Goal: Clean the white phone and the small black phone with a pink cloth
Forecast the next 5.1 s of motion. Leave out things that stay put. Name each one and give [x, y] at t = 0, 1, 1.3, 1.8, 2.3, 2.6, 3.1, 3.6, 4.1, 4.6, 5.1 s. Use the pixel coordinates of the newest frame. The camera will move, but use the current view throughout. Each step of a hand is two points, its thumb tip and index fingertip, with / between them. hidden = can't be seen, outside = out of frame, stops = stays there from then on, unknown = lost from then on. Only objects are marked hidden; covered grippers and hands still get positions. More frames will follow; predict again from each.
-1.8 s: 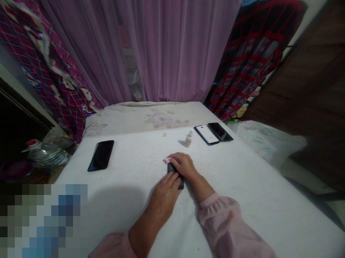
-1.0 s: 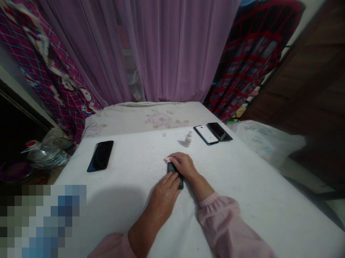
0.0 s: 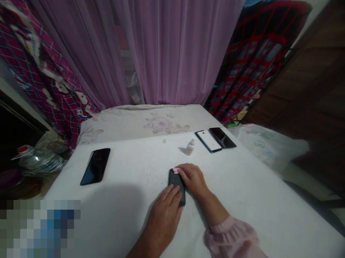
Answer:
small pink cloth: [176, 171] [178, 174] [178, 173] [180, 179] [179, 178] [180, 179] [179, 178] [179, 177] [180, 178] [172, 169] [178, 176]
left hand: [180, 205]/[183, 195] [169, 204]/[181, 191] [170, 206]/[182, 193] [171, 212]/[183, 201] [170, 211]/[181, 199] [170, 211]/[181, 199] [167, 207]/[179, 196] [167, 202]/[178, 196] stops
right hand: [179, 169]/[175, 170] [182, 173]/[178, 174] [182, 173]/[178, 173] [184, 178]/[180, 178] [184, 178]/[179, 178] [183, 178]/[178, 177] [184, 177]/[178, 174] [182, 176]/[177, 175] [182, 177]/[177, 177] [176, 170]/[171, 168] [181, 176]/[176, 174]

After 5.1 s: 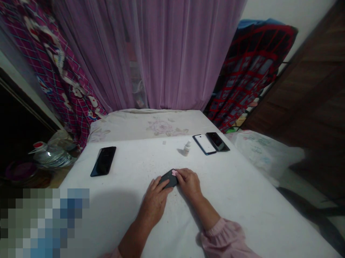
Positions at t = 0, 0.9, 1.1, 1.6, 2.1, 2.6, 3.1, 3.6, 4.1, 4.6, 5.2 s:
small black phone: [168, 179] [168, 180] [168, 180] [167, 181] [168, 180] [168, 180] [168, 182] [169, 184] [168, 185] stops
left hand: [163, 194]/[173, 189] [164, 193]/[173, 188] [164, 193]/[173, 189] [164, 194]/[173, 189] [164, 194]/[173, 189] [164, 194]/[172, 188] [164, 194]/[171, 187] [164, 195]/[171, 189] [163, 194]/[167, 184] [139, 182]/[143, 172] [144, 182]/[144, 173]

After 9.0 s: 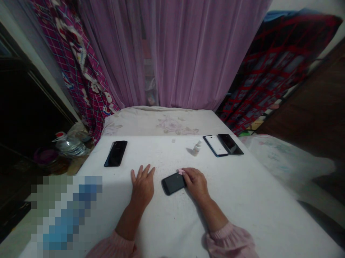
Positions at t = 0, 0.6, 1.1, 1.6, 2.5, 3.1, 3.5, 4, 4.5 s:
small pink cloth: [181, 171] [181, 171] [180, 172] [180, 172] [181, 172] [181, 172] [181, 171] [180, 171] [181, 178]

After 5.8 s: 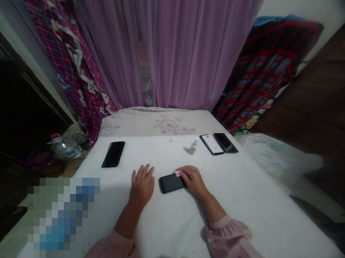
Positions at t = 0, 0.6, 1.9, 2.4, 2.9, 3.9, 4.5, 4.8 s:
left hand: [151, 177]/[154, 168] [150, 177]/[153, 168] [151, 177]/[153, 168] [151, 177]/[153, 168] [151, 177]/[153, 169] [151, 177]/[153, 168] [166, 191]/[167, 177] [172, 189]/[169, 175]

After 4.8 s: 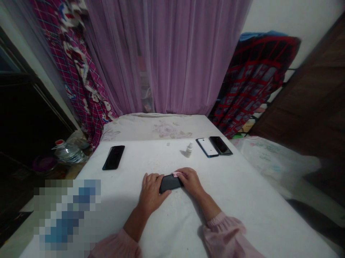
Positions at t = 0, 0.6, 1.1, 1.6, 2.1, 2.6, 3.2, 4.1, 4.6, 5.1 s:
small pink cloth: [176, 174] [176, 172] [179, 178] [178, 169] [175, 173] [166, 179] [175, 171] [172, 174] [174, 172] [174, 171]
left hand: [168, 189]/[165, 176] [168, 190]/[166, 177] [168, 190]/[165, 177] [166, 190]/[165, 176] [165, 189]/[163, 175] [161, 189]/[159, 176] [163, 192]/[163, 179] [164, 193]/[163, 178] [163, 193]/[163, 178] [152, 182]/[157, 170]
right hand: [178, 172]/[174, 173] [179, 170]/[175, 171] [180, 176]/[177, 177] [180, 168]/[178, 168] [178, 172]/[175, 172] [169, 180]/[166, 178] [179, 174]/[175, 172] [175, 177]/[170, 175] [178, 173]/[174, 171] [178, 172]/[174, 171]

